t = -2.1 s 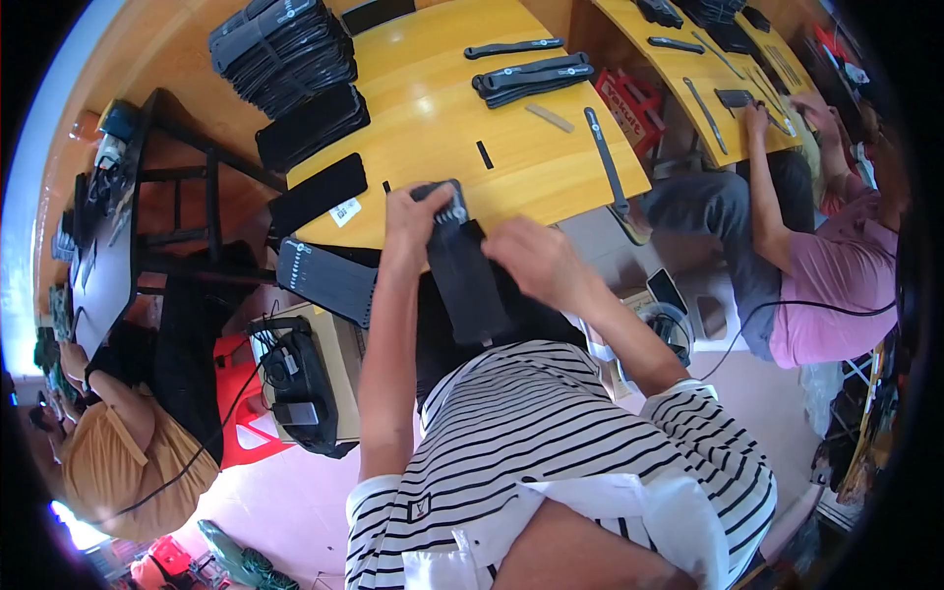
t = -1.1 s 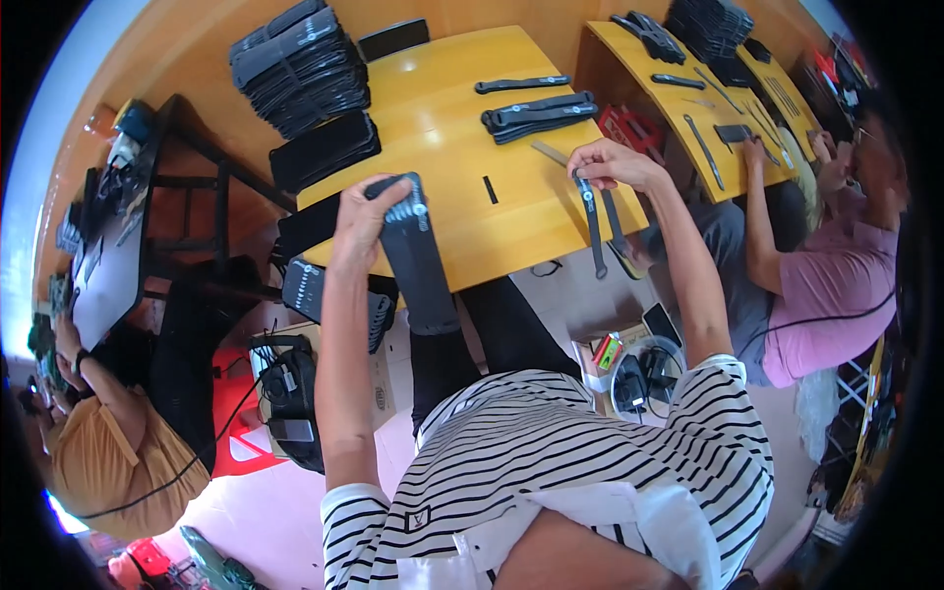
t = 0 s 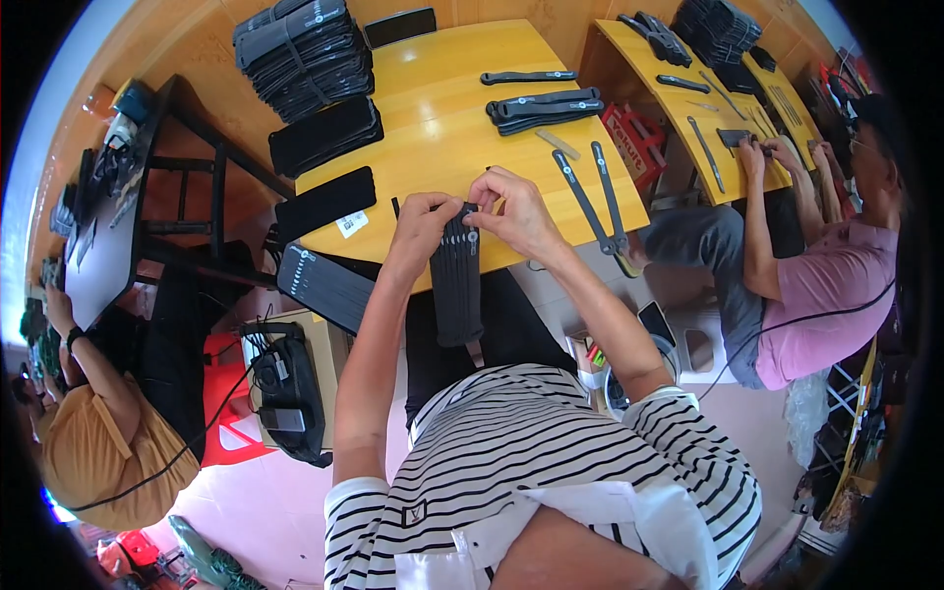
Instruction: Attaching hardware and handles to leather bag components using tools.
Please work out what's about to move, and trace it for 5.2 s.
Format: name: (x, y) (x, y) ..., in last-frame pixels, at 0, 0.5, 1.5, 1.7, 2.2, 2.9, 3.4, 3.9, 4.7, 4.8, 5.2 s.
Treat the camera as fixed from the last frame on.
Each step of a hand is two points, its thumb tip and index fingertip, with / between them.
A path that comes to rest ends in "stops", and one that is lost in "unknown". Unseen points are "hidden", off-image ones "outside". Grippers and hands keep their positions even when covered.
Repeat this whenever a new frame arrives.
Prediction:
bundle of dark grey straps: (456, 274) (446, 285) (454, 275) (452, 275) (350, 181) (420, 243) (448, 259) (456, 259) (475, 267) (478, 267) (485, 257)
thin dark grey strap: hidden hidden hidden hidden (605, 375) (560, 230) (558, 220) stops
left hand: (458, 200)/(464, 213) (465, 206)/(466, 218) (471, 196)/(469, 206) (473, 195)/(470, 204) (308, 122)/(307, 129) (415, 160)/(418, 165) (459, 178)/(459, 186) (456, 183)/(460, 194) (464, 191)/(471, 199) (467, 193)/(474, 199) (474, 194)/(472, 194)
right hand: (471, 220)/(478, 201) (480, 228)/(483, 212) (485, 214)/(493, 203) (487, 219)/(489, 209) (639, 366)/(643, 354) (542, 179)/(539, 178) (464, 202)/(464, 179) (472, 200)/(474, 184) (471, 203)/(475, 185) (474, 200)/(476, 184) (485, 191)/(480, 174)

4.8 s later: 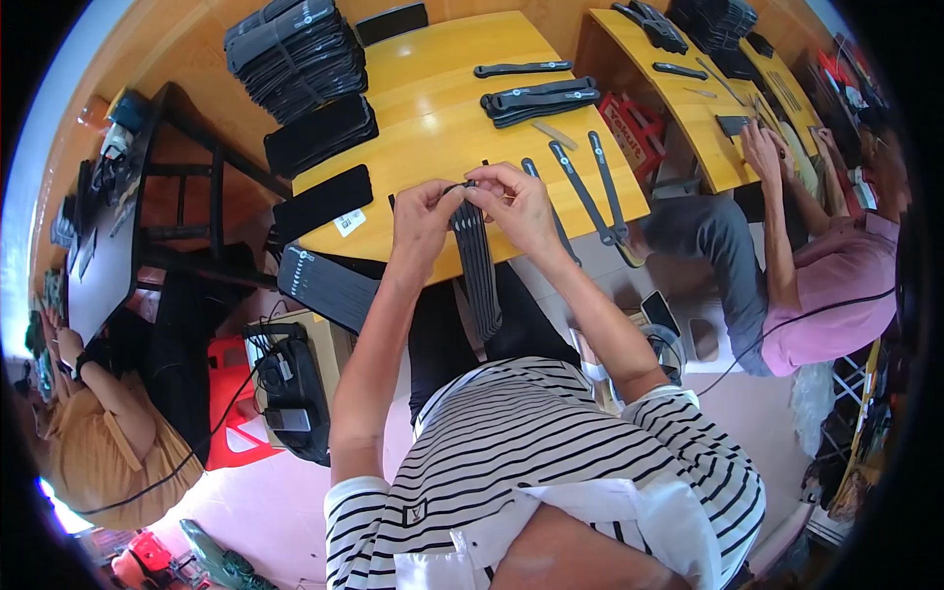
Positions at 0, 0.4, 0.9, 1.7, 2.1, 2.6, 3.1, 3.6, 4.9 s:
bundle of dark grey straps: (475, 263) (482, 252) (479, 249) (496, 246) (483, 255) (469, 285) (462, 248) (316, 167) (389, 257)
wide dark grey strap set: hidden hidden hidden hidden hidden hidden hidden (654, 329) (468, 53)
left hand: (462, 188)/(469, 194) (469, 189)/(467, 189) (468, 191)/(465, 189) (478, 197)/(473, 192) (461, 184)/(461, 184) (462, 195)/(464, 200) (472, 188)/(472, 196) (274, 94)/(276, 98) (383, 177)/(395, 182)
right hand: (469, 195)/(470, 179) (480, 185)/(474, 169) (482, 185)/(478, 166) (494, 172)/(487, 169) (512, 180)/(502, 152) (494, 211)/(488, 194) (513, 254)/(507, 243) (702, 296)/(705, 287) (501, 66)/(508, 61)

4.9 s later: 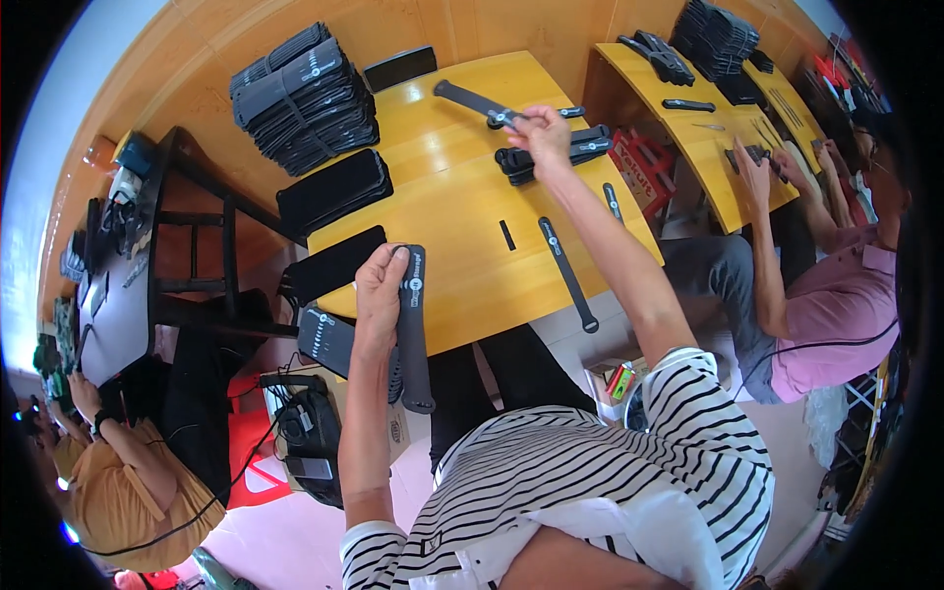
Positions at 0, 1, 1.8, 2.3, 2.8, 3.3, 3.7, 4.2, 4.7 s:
bundle of dark grey straps: (413, 327) (482, 303) (460, 250) stops
wide dark grey strap set: (481, 105) (435, 145) stops
left hand: (404, 249)/(416, 253) (454, 330)/(452, 327) (413, 261)/(411, 266) (409, 256)/(399, 261) (409, 254)/(400, 255) (407, 254)/(397, 256) (469, 267)/(448, 240) (482, 284)/(451, 247) (467, 275)/(435, 245)
right hand: (515, 119)/(522, 113) (534, 258)/(526, 253) (515, 228)/(519, 227) (511, 225)/(514, 221) (511, 223)/(516, 213) (509, 224)/(511, 219) (482, 265)/(478, 236) (477, 279)/(480, 238) (477, 247)/(483, 226)

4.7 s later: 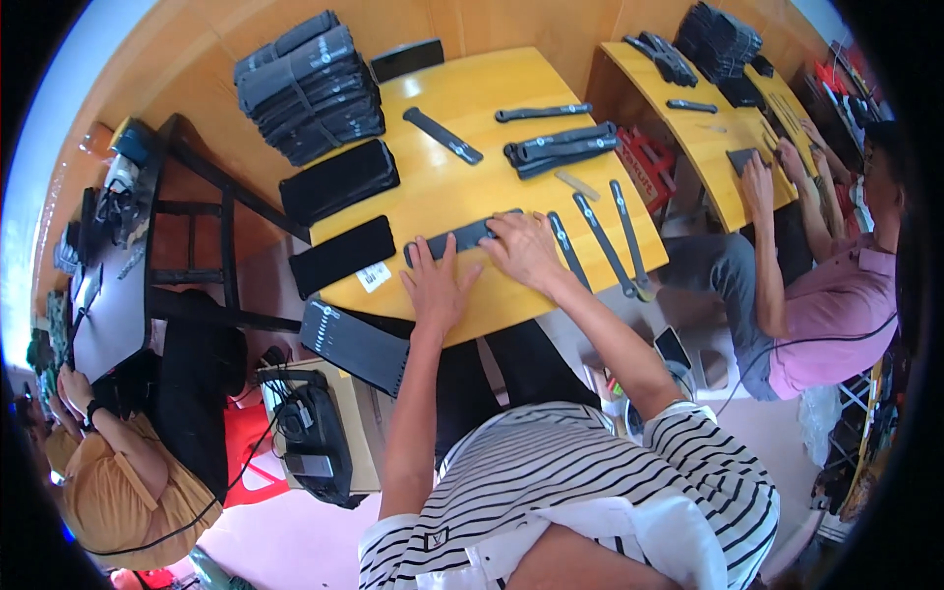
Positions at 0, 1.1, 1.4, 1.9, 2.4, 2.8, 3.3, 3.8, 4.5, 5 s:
wide dark grey strap set: (443, 136) (485, 283) (483, 274) (475, 257) stops
left hand: (475, 267)/(443, 236) (450, 304)/(439, 272) (438, 286)/(442, 286) (418, 268)/(416, 267) stops
right hand: (487, 239)/(492, 218) (534, 275)/(526, 261) (544, 244)/(539, 247) (529, 236)/(528, 234) (529, 232)/(532, 226) stops

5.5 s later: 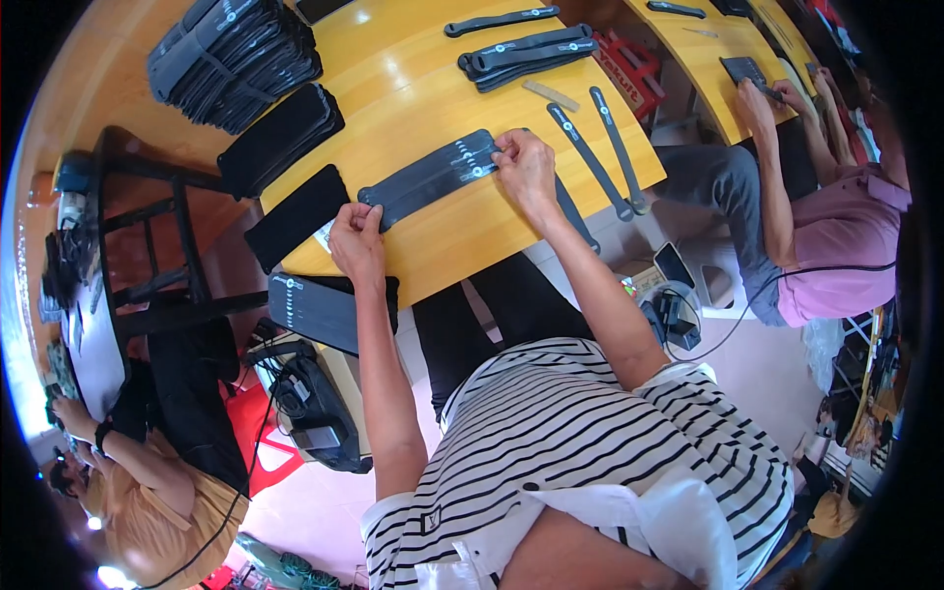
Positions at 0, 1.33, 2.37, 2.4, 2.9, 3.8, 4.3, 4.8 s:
thin dark grey strap: (566, 199) (529, 141) (509, 217) (503, 216) (446, 200) stops
left hand: (376, 208)/(370, 215) (432, 212)/(382, 183) (472, 269)/(483, 264) (455, 266)/(467, 261) (383, 225)/(383, 229) (381, 219)/(378, 228) stops
right hand: (498, 155)/(501, 146) (524, 175)/(529, 152) (556, 162)/(550, 157) (552, 162)/(546, 158) (508, 164)/(510, 162) stops

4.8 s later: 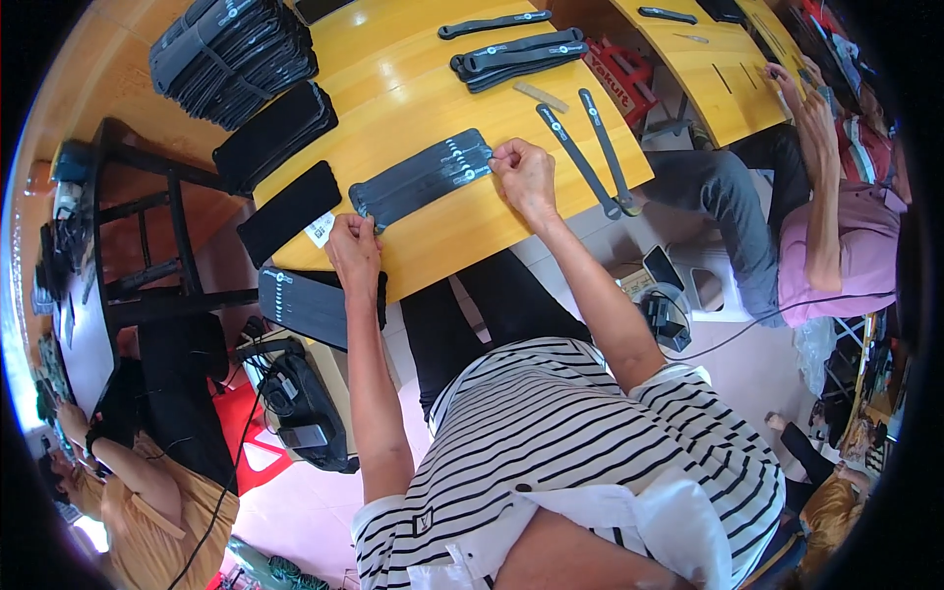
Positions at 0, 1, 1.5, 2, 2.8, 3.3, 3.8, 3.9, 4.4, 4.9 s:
thin dark grey strap: (580, 159) (581, 157) (508, 271) (426, 230) (433, 201) (433, 200) (434, 201) (436, 202) (437, 199) hidden
left hand: (369, 216)/(365, 224) (476, 237)/(473, 234) (491, 262)/(501, 263) (380, 236)/(383, 234) (373, 224)/(369, 230) stops
right hand: (492, 162)/(496, 160) (548, 148)/(552, 138) (542, 183)/(545, 171) (510, 174)/(509, 172) (495, 172)/(494, 171) (496, 169)/(495, 168) (495, 167)/(496, 166) (495, 167)/(496, 166) (500, 164)/(498, 160) (570, 116)/(571, 118)

